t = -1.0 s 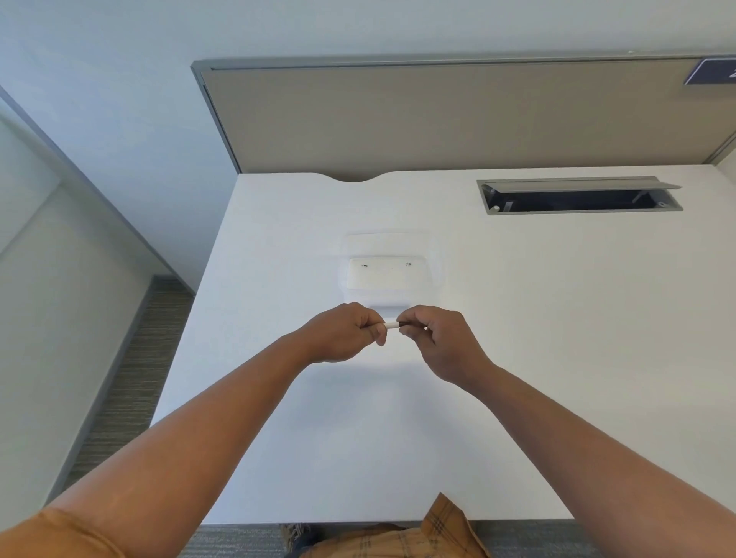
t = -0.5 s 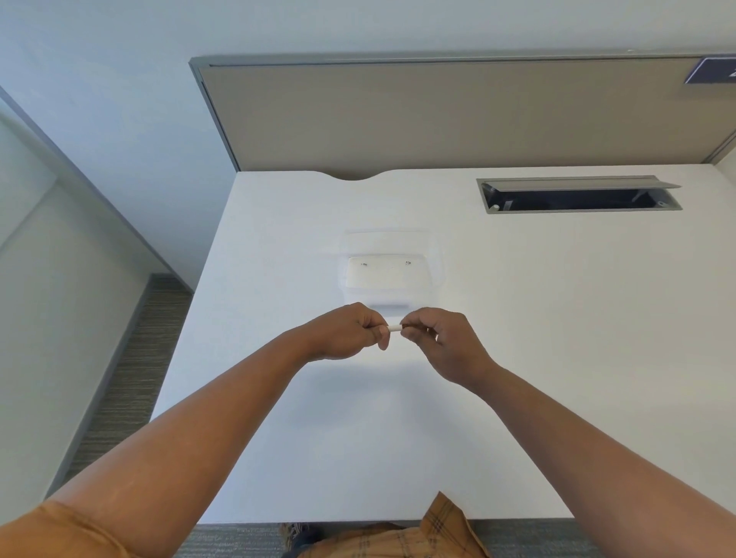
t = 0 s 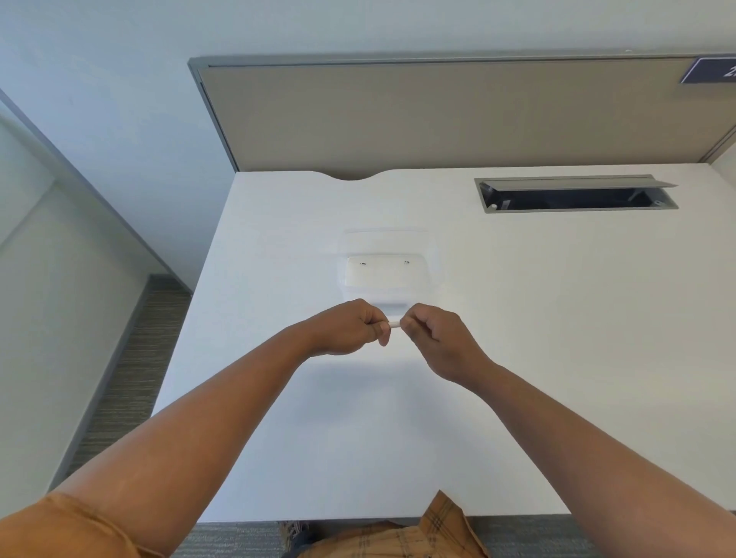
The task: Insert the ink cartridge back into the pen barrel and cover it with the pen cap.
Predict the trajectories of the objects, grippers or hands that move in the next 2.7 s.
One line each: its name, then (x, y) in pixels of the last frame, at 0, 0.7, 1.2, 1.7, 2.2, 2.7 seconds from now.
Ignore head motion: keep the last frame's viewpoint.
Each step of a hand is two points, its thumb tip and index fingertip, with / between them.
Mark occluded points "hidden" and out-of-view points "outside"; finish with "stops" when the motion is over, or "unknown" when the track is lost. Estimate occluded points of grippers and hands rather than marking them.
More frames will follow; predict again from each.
white pen with black cap: (376, 326) (379, 330) (377, 329) (388, 333) (391, 335) (393, 339)
left hand: (385, 325)/(385, 346) (388, 327)/(387, 346) (394, 328)/(392, 346) (383, 335)/(387, 340) (348, 338)/(357, 333) (350, 342)/(363, 335)
right hand: (409, 317)/(413, 335) (412, 321)/(418, 341) (415, 322)/(422, 341) (416, 330)/(415, 338) (425, 340)/(425, 343) (425, 343)/(422, 343)

